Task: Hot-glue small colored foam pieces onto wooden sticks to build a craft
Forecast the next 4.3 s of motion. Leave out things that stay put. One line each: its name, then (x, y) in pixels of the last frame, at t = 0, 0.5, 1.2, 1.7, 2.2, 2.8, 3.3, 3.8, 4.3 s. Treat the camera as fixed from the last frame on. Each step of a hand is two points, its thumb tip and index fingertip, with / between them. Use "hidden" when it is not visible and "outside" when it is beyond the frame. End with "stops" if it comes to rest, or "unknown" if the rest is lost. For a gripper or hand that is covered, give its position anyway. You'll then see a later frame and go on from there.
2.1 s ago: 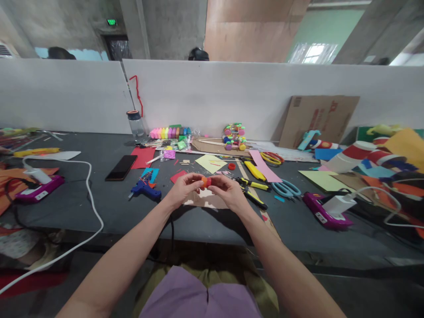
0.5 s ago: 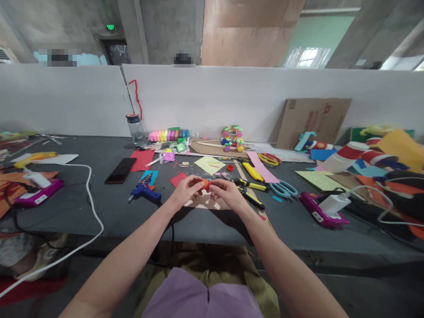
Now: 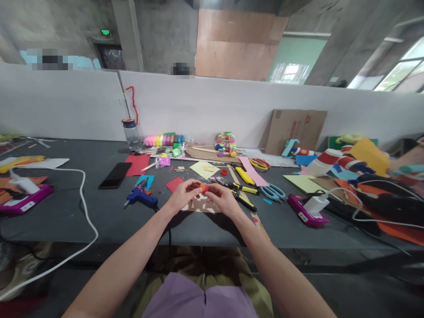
orange bottle cap: (203, 187) (204, 187) (202, 189) (203, 187) (193, 178) (200, 181) (200, 183) (198, 181) (204, 182)
red bottle cap: (207, 188) (207, 188) (206, 191) (206, 189) (188, 179) (196, 181) (198, 185) (195, 182) (201, 185)
left hand: (204, 189)/(203, 184) (204, 188)/(203, 186) (203, 189)/(203, 187) (203, 189)/(203, 186) (195, 181)/(193, 176) (198, 184)/(200, 178) (200, 191)/(204, 182) (199, 185)/(196, 177) (201, 187)/(207, 180)
right hand: (205, 193)/(203, 189) (205, 193)/(204, 186) (205, 195)/(203, 189) (206, 193)/(204, 187) (222, 183)/(220, 179) (206, 189)/(206, 183) (210, 193)/(209, 187) stops

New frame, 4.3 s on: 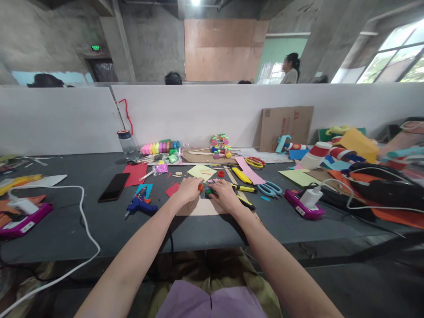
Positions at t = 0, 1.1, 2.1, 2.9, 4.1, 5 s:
orange bottle cap: (201, 185) (200, 186) (201, 190) (202, 202) (206, 206) (204, 201)
red bottle cap: (199, 188) (200, 190) (201, 193) (202, 198) (203, 203) (201, 200)
joined green and blue bottle caps: (208, 192) (209, 188) (215, 193) (214, 198) (215, 203) (211, 201)
left hand: (199, 191)/(204, 183) (199, 193)/(200, 188) (202, 197)/(201, 192) (200, 200)/(207, 197) (205, 210)/(205, 200) (204, 205)/(203, 199)
right hand: (210, 195)/(207, 188) (210, 192)/(208, 184) (210, 198)/(213, 189) (217, 203)/(212, 194) (218, 208)/(215, 199) (215, 203)/(210, 196)

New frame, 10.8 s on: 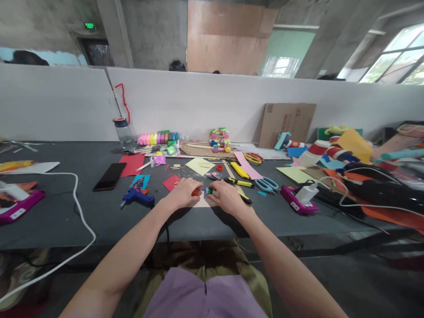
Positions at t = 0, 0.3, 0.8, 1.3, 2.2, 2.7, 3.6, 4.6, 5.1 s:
orange bottle cap: (197, 190) (197, 190) (199, 193) (200, 192) (200, 189) (200, 189) (198, 185) (180, 164) (180, 164)
red bottle cap: (195, 193) (195, 193) (196, 189) (197, 190) (198, 191) (198, 192) (196, 188) (176, 164) (176, 166)
joined green and blue bottle caps: (207, 190) (209, 193) (207, 192) (207, 192) (206, 191) (206, 191) (208, 183) (204, 181) (205, 179)
left hand: (199, 197)/(203, 188) (198, 197)/(202, 185) (198, 197)/(198, 191) (200, 196)/(199, 191) (202, 195)/(204, 190) (205, 195)/(205, 191) (202, 192)/(203, 185) (182, 165)/(178, 161) (185, 166)/(181, 162)
right hand: (209, 194)/(209, 190) (207, 197)/(208, 189) (210, 195)/(206, 189) (209, 196)/(207, 190) (208, 195)/(205, 189) (209, 195)/(206, 189) (211, 186)/(210, 183) (205, 186)/(204, 184) (187, 195)/(191, 195)

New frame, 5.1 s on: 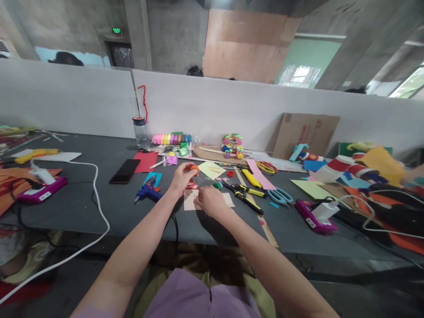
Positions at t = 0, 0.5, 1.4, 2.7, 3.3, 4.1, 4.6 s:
orange bottle cap: (193, 167) (201, 174) (206, 186) (199, 166) (182, 174) (164, 182) (178, 176)
red bottle cap: (189, 168) (197, 174) (204, 183) (196, 164) (179, 173) (160, 178) (174, 174)
blue hot glue gun: (148, 193) (148, 193) (148, 193) (148, 193) (148, 193) (147, 190) (221, 163)
short wooden stick: hidden hidden (214, 187) hidden hidden (207, 199) (207, 199)
left hand: (198, 170)/(195, 165) (204, 177)/(202, 171) (207, 191)/(208, 183) (202, 169)/(198, 159) (183, 176)/(182, 168) (167, 185)/(160, 174) (180, 179)/(176, 170)
right hand: (197, 199)/(200, 198) (207, 195)/(207, 197) (217, 185)/(217, 188) (201, 190)/(199, 191) (193, 186)/(191, 187) (149, 195)/(151, 195) (215, 169)/(214, 171)

